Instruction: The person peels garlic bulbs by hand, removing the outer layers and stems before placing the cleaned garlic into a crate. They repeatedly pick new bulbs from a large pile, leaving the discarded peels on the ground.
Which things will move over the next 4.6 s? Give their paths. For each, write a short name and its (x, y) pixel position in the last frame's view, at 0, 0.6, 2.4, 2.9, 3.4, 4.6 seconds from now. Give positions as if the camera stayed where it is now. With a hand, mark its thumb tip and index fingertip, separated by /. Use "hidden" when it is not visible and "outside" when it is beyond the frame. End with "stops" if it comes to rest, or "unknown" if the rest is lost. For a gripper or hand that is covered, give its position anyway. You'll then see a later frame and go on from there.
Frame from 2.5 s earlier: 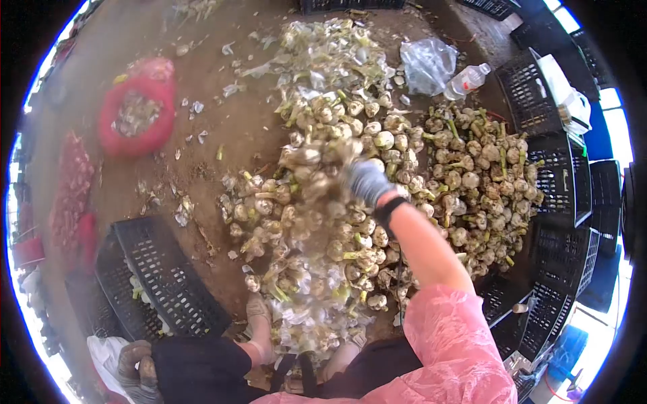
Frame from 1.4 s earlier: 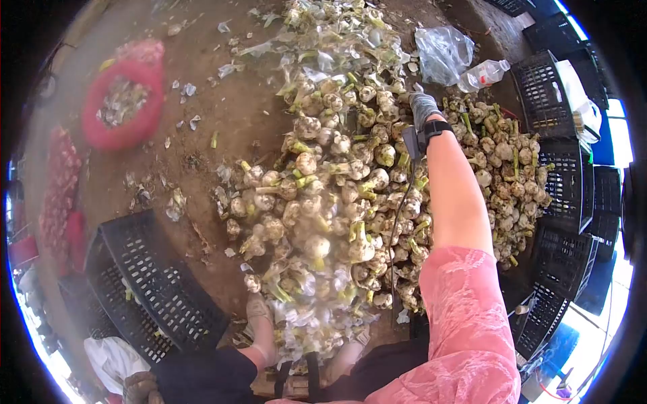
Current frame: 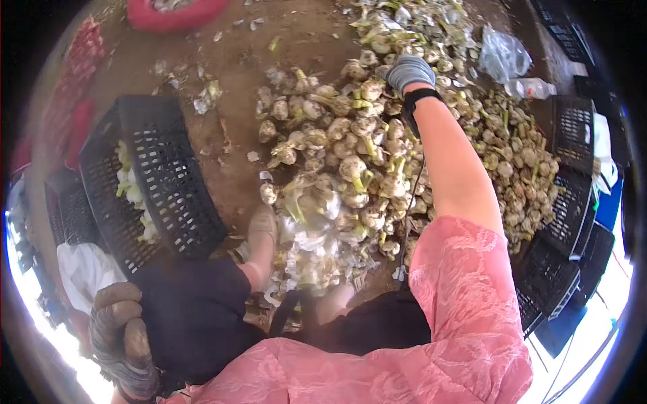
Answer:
right hand: (381, 68)/(400, 69) (419, 94)/(426, 87) unknown

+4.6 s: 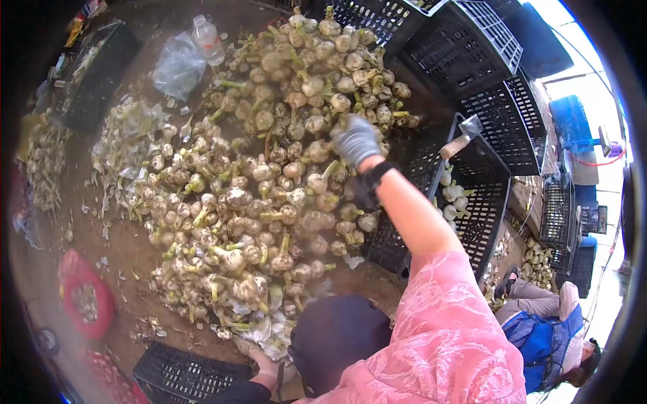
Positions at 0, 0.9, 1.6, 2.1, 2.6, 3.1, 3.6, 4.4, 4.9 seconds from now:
handful of unpeeled garlic bulbs: hidden hidden hidden hidden hidden hidden hidden (295, 150) (258, 233)
left hand: outside/(199, 402) (252, 346)/(279, 339) (252, 349)/(284, 341) (254, 350)/(286, 342) (251, 351)/(281, 341) (252, 346)/(283, 337) (253, 345)/(280, 337) (249, 352)/(274, 345) outside
right hand: (343, 133)/(344, 132) (288, 182)/(283, 155) (303, 193)/(308, 178) (293, 218)/(297, 205) (328, 119)/(331, 115) (333, 135)/(351, 107) (332, 128)/(337, 102) (305, 150)/(291, 139) (252, 238)/(247, 221)

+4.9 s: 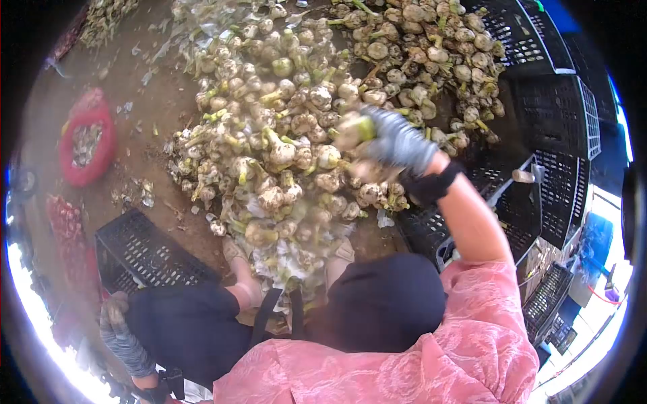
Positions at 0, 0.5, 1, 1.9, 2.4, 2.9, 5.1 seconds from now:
garlic bulb with short stem: hidden hidden hidden (172, 345) (175, 403) (160, 376) (165, 356)
left hand: (113, 307)/(123, 302) (127, 363)/(130, 349) (131, 388)/(118, 374) (198, 370)/(165, 310) outside/(166, 393) outside/(149, 345) (178, 378)/(143, 327)
right hand: (349, 131)/(345, 116) (341, 166)/(339, 144) (258, 347)/(261, 330) (179, 368)/(151, 321) (192, 399)/(170, 375) (190, 383)/(167, 365) (176, 369)/(177, 348)

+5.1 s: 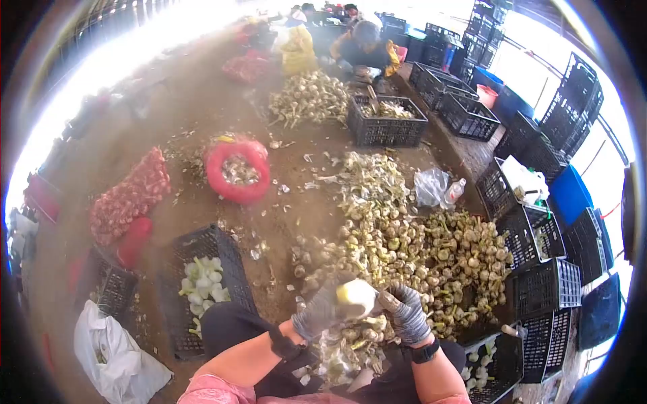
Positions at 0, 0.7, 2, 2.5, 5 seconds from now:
garlic bulb with short stem: (356, 298) (340, 289) (361, 312) (350, 301) hidden
left hand: (360, 310)/(358, 278) (330, 279)/(346, 270) (370, 334)/(372, 286) (350, 289)/(364, 289) (367, 302)/(368, 280)
right hand: (381, 295)/(375, 294) (372, 298)/(369, 292) (380, 283)/(375, 273) (390, 266)/(383, 262) (380, 290)/(380, 284)

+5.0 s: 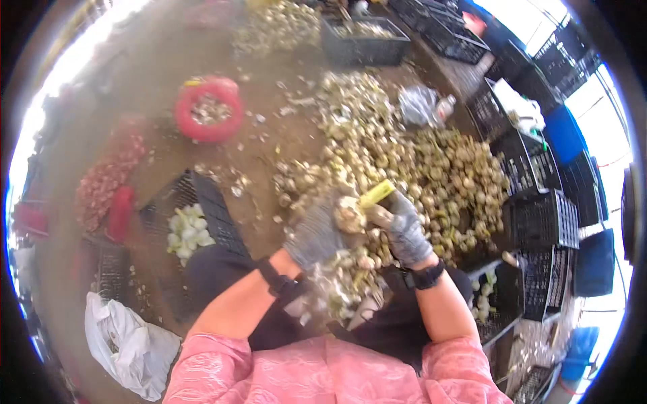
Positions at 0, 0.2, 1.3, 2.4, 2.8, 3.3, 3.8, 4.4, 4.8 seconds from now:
garlic bulb with thick green stem: (353, 212) (347, 212) (340, 204) (339, 212) (348, 224) (337, 208) (333, 218) (332, 221) (322, 217)
left hand: (357, 224)/(356, 199) (362, 237)/(347, 193) (340, 212)/(338, 185) (353, 242)/(337, 187) (354, 250)/(349, 194) (336, 218)/(334, 180) (342, 237)/(337, 183) (323, 229)/(338, 190) (315, 205)/(337, 189)
right hand: (370, 207)/(369, 201) (360, 211)/(360, 197) (358, 216)/(356, 200) (363, 219)/(366, 201) (385, 195)/(387, 192) (366, 216)/(369, 206) (373, 214)/(364, 193) (362, 219)/(357, 203) (375, 200)/(364, 196)

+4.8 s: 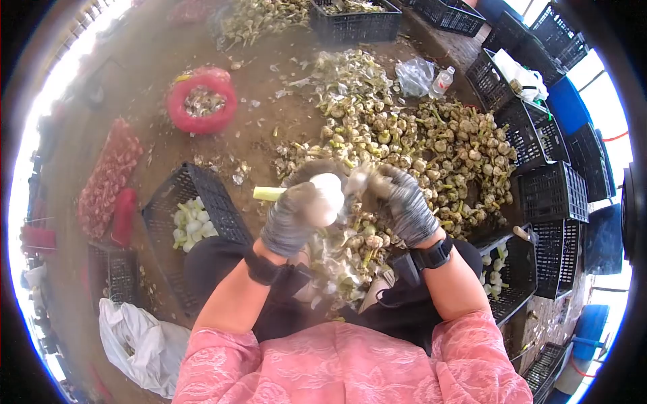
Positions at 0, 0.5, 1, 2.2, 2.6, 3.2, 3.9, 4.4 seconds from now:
garlic bulb with thick green stem: (319, 198) (343, 204) (337, 190) hidden hidden hidden hidden hidden
garlic bulb with slender yellow-green stem: hidden hidden hidden hidden hidden (351, 201) (343, 194) (343, 181)
left hand: (310, 186)/(335, 168) (360, 216)/(341, 160) (332, 183)/(323, 170) (331, 235)/(330, 232) (336, 220)/(347, 191) (341, 184)/(355, 182) (358, 218)/(348, 177) (350, 209)/(339, 167)
right hand: (376, 177)/(364, 172) (348, 212)/(344, 175) (350, 208)/(353, 171) (372, 198)/(375, 194) (366, 240)/(366, 234) (347, 203)/(352, 187) (352, 198)/(351, 183) (372, 188)/(362, 175)

